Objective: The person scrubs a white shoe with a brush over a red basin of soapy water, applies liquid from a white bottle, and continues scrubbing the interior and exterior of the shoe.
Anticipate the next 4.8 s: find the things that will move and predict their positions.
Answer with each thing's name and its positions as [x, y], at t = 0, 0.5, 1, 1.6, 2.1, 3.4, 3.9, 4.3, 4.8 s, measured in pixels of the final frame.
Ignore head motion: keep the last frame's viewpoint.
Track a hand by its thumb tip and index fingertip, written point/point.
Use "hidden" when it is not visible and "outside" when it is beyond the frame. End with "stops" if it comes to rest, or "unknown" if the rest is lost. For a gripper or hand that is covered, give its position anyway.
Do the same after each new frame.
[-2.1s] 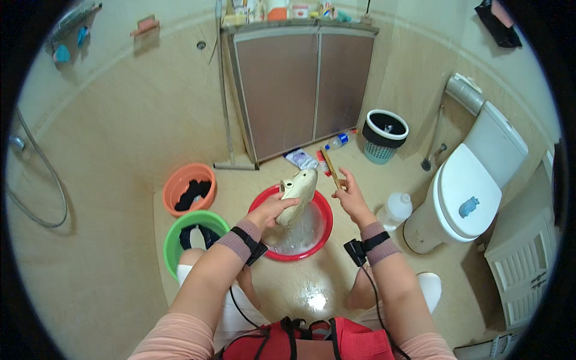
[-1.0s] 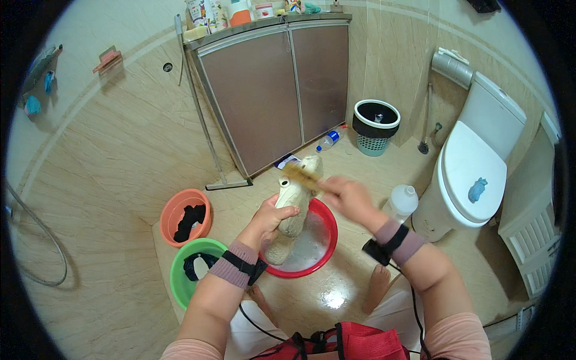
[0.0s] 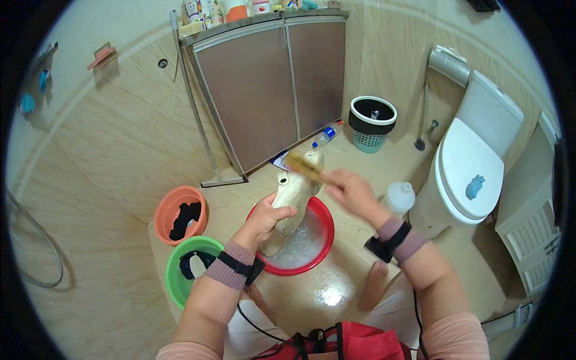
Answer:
white clog shoe: [296, 191] [293, 197] [295, 194] [291, 190] [299, 188] [291, 192] [301, 188] [295, 188] [309, 183]
wooden scrub brush with red and white bristles: [311, 170] [295, 182] [308, 171] [303, 173] [325, 159] [301, 180] [333, 153] [306, 174] [345, 146]
left hand: [296, 211]/[296, 195] [289, 208]/[294, 195] [296, 213]/[298, 197] [295, 223]/[292, 204] [299, 222]/[296, 204] [292, 217]/[292, 198] [295, 217]/[295, 197] [296, 225]/[293, 204] [299, 230]/[299, 207]
right hand: [327, 190]/[324, 175] [316, 203]/[309, 188] [327, 191]/[321, 178] [328, 187]/[324, 174] [336, 182]/[332, 169] [323, 201]/[316, 186] [342, 179]/[337, 164] [327, 193]/[321, 179] [352, 165]/[352, 158]

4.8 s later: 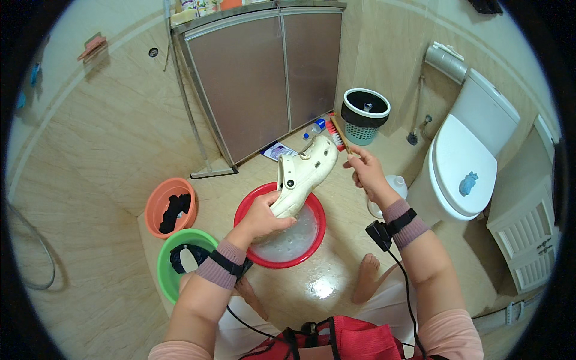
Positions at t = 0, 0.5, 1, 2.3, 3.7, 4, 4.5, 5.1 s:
white clog shoe: [303, 175] [310, 171] [300, 168] [288, 183] [289, 182] [287, 178] [280, 173] [276, 170]
wooden scrub brush with red and white bristles: [341, 138] [352, 154] [335, 150] [287, 181] [306, 162] [311, 160] [304, 158] [296, 166]
left hand: [293, 223]/[293, 200] [296, 225]/[298, 198] [302, 201]/[278, 167] [283, 207]/[270, 180] [289, 199]/[277, 172] [289, 196]/[274, 169] [282, 188]/[261, 161] [279, 185]/[258, 162]
right hand: [347, 157]/[347, 150] [343, 150]/[338, 150] [313, 176]/[331, 150] [306, 196]/[304, 172] [313, 182]/[314, 163] [318, 177]/[320, 161] [313, 178]/[308, 167] [312, 183]/[309, 161]

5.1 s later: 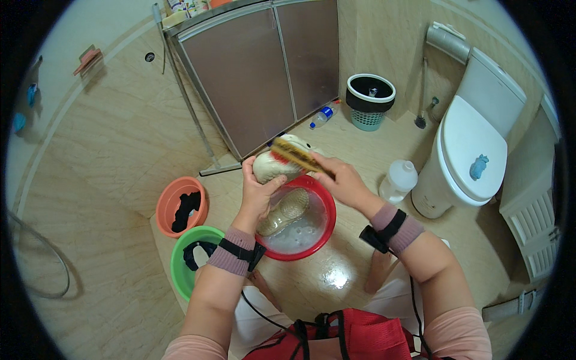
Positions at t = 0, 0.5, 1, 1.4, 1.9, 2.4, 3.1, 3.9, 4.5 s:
white clog shoe: [280, 162] [280, 154] [277, 154] [275, 157] [289, 149] [262, 152] [232, 155] [247, 160] [252, 166]
wooden scrub brush with red and white bristles: [300, 157] [318, 142] [321, 141] [310, 144] [357, 137] [323, 147] [305, 154] [311, 143] [294, 174]
left hand: [284, 177]/[261, 156] [275, 174]/[253, 154] [269, 177]/[247, 156] [259, 175]/[245, 155] [253, 162]/[249, 141] [274, 155]/[264, 151] [238, 157]/[243, 153] [231, 163]/[256, 154] [236, 171]/[261, 160]
right hand: [317, 174]/[312, 151] [327, 161]/[327, 144] [330, 157]/[333, 141] [321, 162]/[323, 145] [349, 135]/[347, 143] [317, 152]/[318, 156] [317, 166]/[318, 154] [322, 160]/[325, 164] [321, 190]/[309, 167]

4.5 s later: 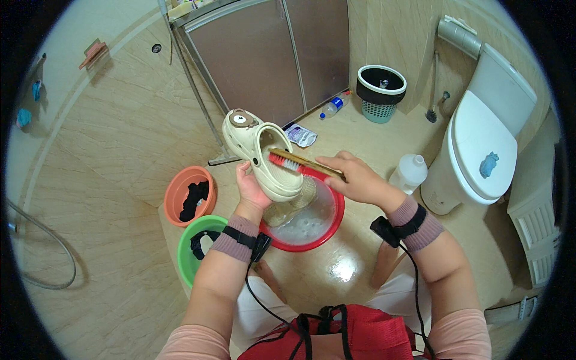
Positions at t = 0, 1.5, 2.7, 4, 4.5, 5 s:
white clog shoe: [262, 155] [272, 156] [268, 158] [278, 160] [275, 148] [273, 156]
wooden scrub brush with red and white bristles: [304, 164] [286, 162] [289, 177] [292, 164] [302, 167] [302, 155]
left hand: [245, 160]/[271, 150] [250, 152]/[280, 148] [248, 151]/[276, 150] [260, 154]/[286, 153] [264, 156]/[281, 150] [274, 156]/[277, 150]
right hand: [331, 181]/[319, 157] [311, 195]/[300, 171] [308, 220]/[304, 202] [313, 188]/[301, 165] [321, 201]/[307, 165] [332, 181]/[325, 161]

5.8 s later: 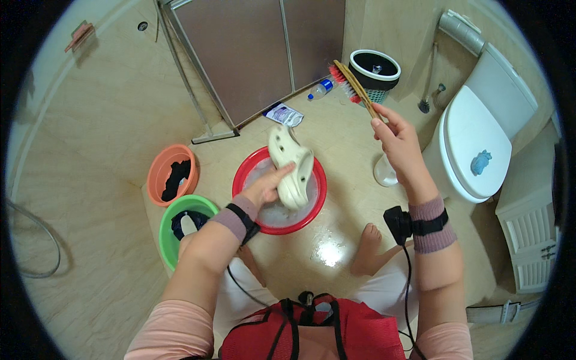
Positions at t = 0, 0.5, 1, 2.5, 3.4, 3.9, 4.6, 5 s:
white clog shoe: [291, 166] [350, 172] stops
white clog shoe: [266, 190] [266, 190] [282, 178] [339, 176] [342, 203] [343, 212] stops
wooden scrub brush with red and white bristles: [355, 89] [383, 108] [380, 97] [429, 122] [445, 144] [417, 164] [320, 142] [308, 144]
left hand: [294, 164]/[299, 162] [322, 171]/[315, 166] [284, 210]/[273, 175] [318, 172]/[336, 169] [325, 204]/[338, 205] [376, 177]/[377, 184] [328, 143]/[333, 146] [320, 158]/[318, 149]
right hand: [372, 122]/[371, 109] [401, 142]/[398, 129] [403, 130]/[398, 119] [443, 143]/[431, 134] [456, 158]/[445, 151] [430, 164]/[413, 164] [397, 157]/[392, 161] [394, 174]/[394, 174]

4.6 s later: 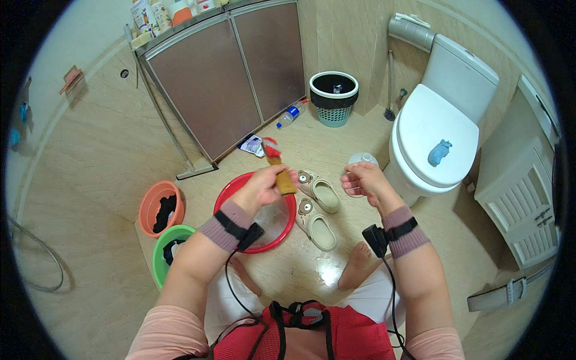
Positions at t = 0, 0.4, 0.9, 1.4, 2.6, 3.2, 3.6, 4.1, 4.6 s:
wooden scrub brush with red and white bristles: [277, 166] [267, 168] [274, 167] [260, 163] [253, 149] [254, 159] [253, 163] [252, 174] [261, 185]
white plastic bottle: [362, 166] [362, 166] [364, 171] [334, 169] [253, 183] [255, 187] [251, 188] [257, 183] [265, 172]
small white bottle cap: [365, 157] [365, 157] [368, 154] [313, 133] [183, 170] [181, 172] [185, 177] [202, 177] [184, 194]
left hand: [284, 165]/[290, 167] [278, 179]/[277, 172] [280, 182]/[280, 177] [270, 170]/[268, 157] [263, 173]/[265, 165] [267, 181]/[267, 174] [268, 173]/[267, 185] [249, 167]/[261, 181] [262, 197]/[265, 207]
right hand: [348, 167]/[345, 171] [363, 184]/[364, 185] [357, 184]/[361, 183] [348, 163]/[349, 171] [300, 191]/[310, 190] [302, 196]/[313, 193] [301, 198]/[314, 196] [307, 191]/[317, 190] [307, 181]/[323, 177]

